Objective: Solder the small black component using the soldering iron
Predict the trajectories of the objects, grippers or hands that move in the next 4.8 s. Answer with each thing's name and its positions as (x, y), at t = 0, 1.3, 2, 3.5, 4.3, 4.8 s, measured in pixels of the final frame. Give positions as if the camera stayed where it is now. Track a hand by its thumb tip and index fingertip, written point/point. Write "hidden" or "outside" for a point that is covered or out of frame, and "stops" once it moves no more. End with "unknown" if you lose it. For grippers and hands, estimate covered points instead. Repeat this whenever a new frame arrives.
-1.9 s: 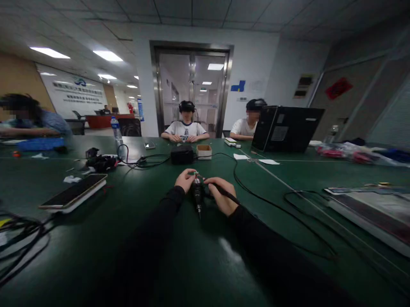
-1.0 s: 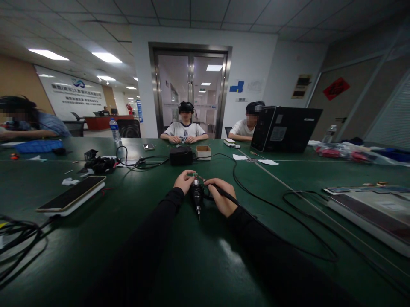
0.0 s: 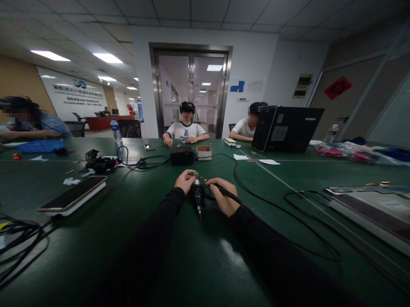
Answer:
left hand: (196, 178)/(196, 174) (193, 180)/(195, 180) (202, 204)/(198, 183) unknown

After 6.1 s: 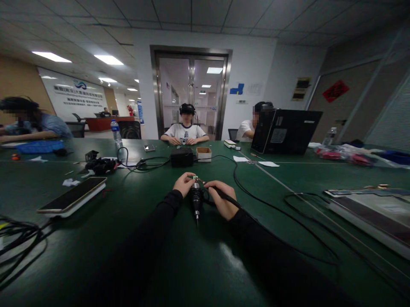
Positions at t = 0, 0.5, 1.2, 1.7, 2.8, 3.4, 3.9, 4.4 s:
black cylindrical tool with silver ends: (196, 198) (196, 198) (196, 198) (196, 198) (197, 201) (149, 212) (138, 220) (125, 229)
left hand: (195, 181)/(195, 177) (195, 181)/(195, 177) (194, 181)/(195, 177) (194, 181)/(195, 177) (197, 191)/(195, 183) (153, 218)/(157, 195) unknown

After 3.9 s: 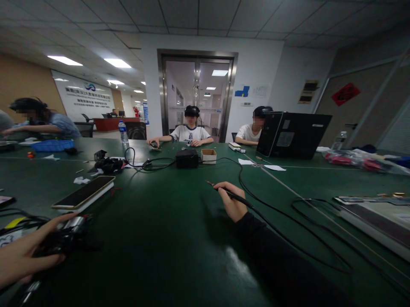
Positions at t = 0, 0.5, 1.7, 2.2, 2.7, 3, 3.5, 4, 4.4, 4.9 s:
black cylindrical tool with silver ends: (147, 219) (135, 228) (208, 198) stops

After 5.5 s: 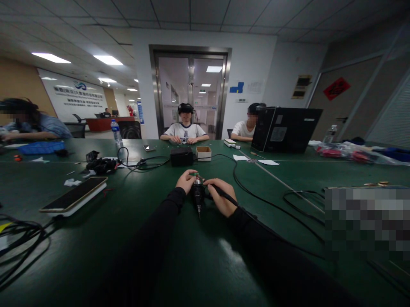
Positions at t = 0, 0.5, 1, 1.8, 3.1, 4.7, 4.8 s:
black cylindrical tool with silver ends: (199, 194) (199, 194) (199, 194) (199, 194) (198, 195) (114, 228) (145, 216)
left hand: (196, 178)/(197, 173) (196, 178)/(197, 173) (196, 178)/(197, 173) (196, 178)/(197, 173) (205, 199)/(197, 180) (132, 232)/(136, 206) (151, 226)/(153, 202)

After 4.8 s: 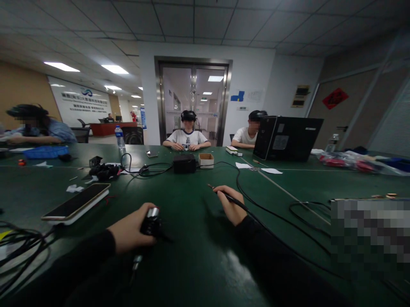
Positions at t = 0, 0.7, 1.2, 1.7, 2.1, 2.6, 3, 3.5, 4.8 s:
black cylindrical tool with silver ends: (149, 228) (203, 203) stops
left hand: (153, 238)/(155, 211) (211, 208)/(201, 190) (201, 185)/(192, 185) (199, 185)/(200, 188) (200, 186)/(200, 184) (199, 185)/(198, 184) (198, 187)/(199, 183) (195, 189)/(199, 183) (200, 186)/(200, 182)

